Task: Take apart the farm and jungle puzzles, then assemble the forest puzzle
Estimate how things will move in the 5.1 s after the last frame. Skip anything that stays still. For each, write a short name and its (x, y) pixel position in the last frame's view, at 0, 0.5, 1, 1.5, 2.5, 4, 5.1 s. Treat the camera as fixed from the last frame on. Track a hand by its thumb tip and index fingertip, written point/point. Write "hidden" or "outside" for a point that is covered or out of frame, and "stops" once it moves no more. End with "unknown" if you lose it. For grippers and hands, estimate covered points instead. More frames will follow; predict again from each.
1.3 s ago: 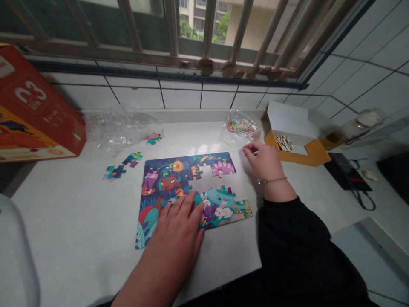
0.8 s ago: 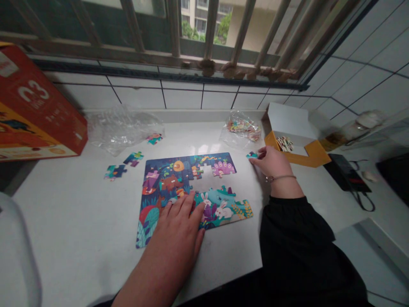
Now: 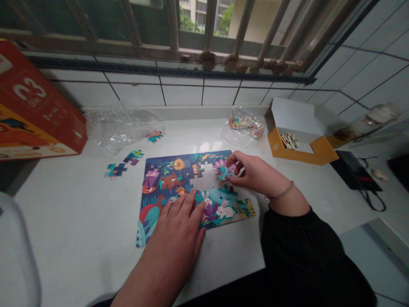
teal jigsaw piece: (223, 171) (205, 179) (210, 184) stops
dark blue jigsaw piece: (120, 169) (120, 169) (120, 169) (120, 169) (120, 169) hidden (235, 186)
teal patterned jigsaw piece: (111, 171) (111, 171) (111, 171) (111, 171) (111, 171) (105, 185) (118, 179)
left hand: (196, 227)/(204, 205) (197, 227)/(204, 205) (197, 227)/(205, 205) (197, 228)/(205, 205) (202, 225)/(206, 208) (116, 181)/(107, 186) (132, 177)/(123, 174)
right hand: (230, 179)/(229, 167) (213, 185)/(211, 177) (215, 186)/(214, 180) (220, 171)/(219, 169) (214, 187)/(213, 189) (189, 195)/(186, 188) (240, 196)/(235, 184)

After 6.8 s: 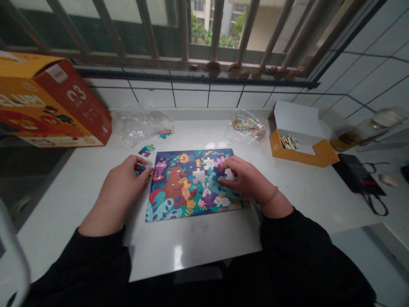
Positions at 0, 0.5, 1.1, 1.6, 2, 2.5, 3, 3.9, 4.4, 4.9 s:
dark blue jigsaw piece: (220, 175) (192, 174) stops
teal patterned jigsaw piece: (139, 167) (141, 168) (144, 170) (144, 171) (145, 171) (145, 171) (144, 171) (145, 171) (166, 171) (192, 170)
left hand: (150, 169)/(145, 166) (153, 170)/(148, 168) (155, 170)/(150, 169) (155, 171)/(150, 170) (155, 171)/(151, 170) (155, 172)/(151, 170) (156, 172)/(151, 170) (156, 172)/(151, 171) (176, 172)/(172, 169) (193, 168)/(186, 164)
right hand: (222, 180)/(221, 174) (201, 183)/(198, 180) (201, 182)/(197, 181) (202, 182)/(198, 182) (202, 180)/(193, 175) (202, 179)/(196, 181) (199, 180)/(197, 182) (200, 178)/(196, 179) (199, 174)/(195, 171) (207, 174)/(208, 161)

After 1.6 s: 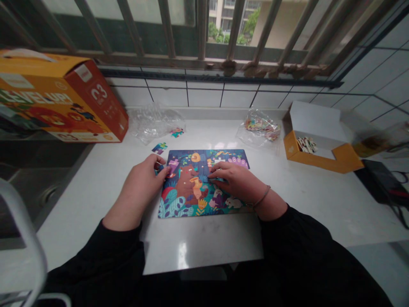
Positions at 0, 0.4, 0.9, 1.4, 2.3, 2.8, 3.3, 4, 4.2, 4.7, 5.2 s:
teal patterned jigsaw piece: (158, 167) (159, 167) (159, 167) (159, 168) (159, 168) (181, 169) (207, 169) (221, 167) (220, 167) (220, 161) (219, 161)
left hand: (168, 168)/(163, 167) (167, 168)/(164, 167) (168, 169)/(164, 167) (168, 169)/(164, 167) (168, 169)/(164, 168) (189, 170)/(185, 166) (206, 167)/(199, 163) (196, 168)/(195, 169) (195, 168)/(194, 168) (175, 158)/(175, 157) (161, 150)/(152, 150)
right hand: (213, 181)/(209, 181) (214, 179)/(205, 174) (213, 178)/(207, 180) (211, 179)/(208, 181) (212, 178)/(208, 178) (211, 174)/(208, 170) (220, 174)/(221, 160) (219, 170)/(220, 166) (219, 170)/(220, 167) (221, 167)/(219, 169) (228, 170)/(219, 170)

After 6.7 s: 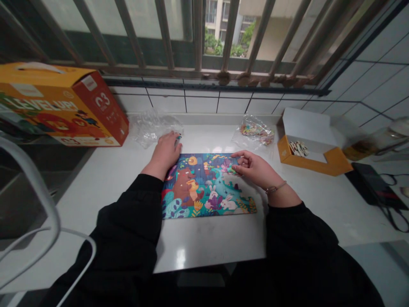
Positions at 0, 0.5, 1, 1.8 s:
green and purple jigsaw piece: (234, 170) (243, 173) (247, 178) (242, 186)
teal and pink jigsaw piece: (178, 136) (175, 142) (173, 143) (233, 176)
left hand: (180, 146)/(180, 137) (177, 146)/(175, 144) (174, 146)/(171, 137) (231, 177)/(224, 176)
right hand: (232, 167)/(232, 160) (241, 168)/(243, 166) (243, 174)/(245, 170) (244, 193)/(244, 186)

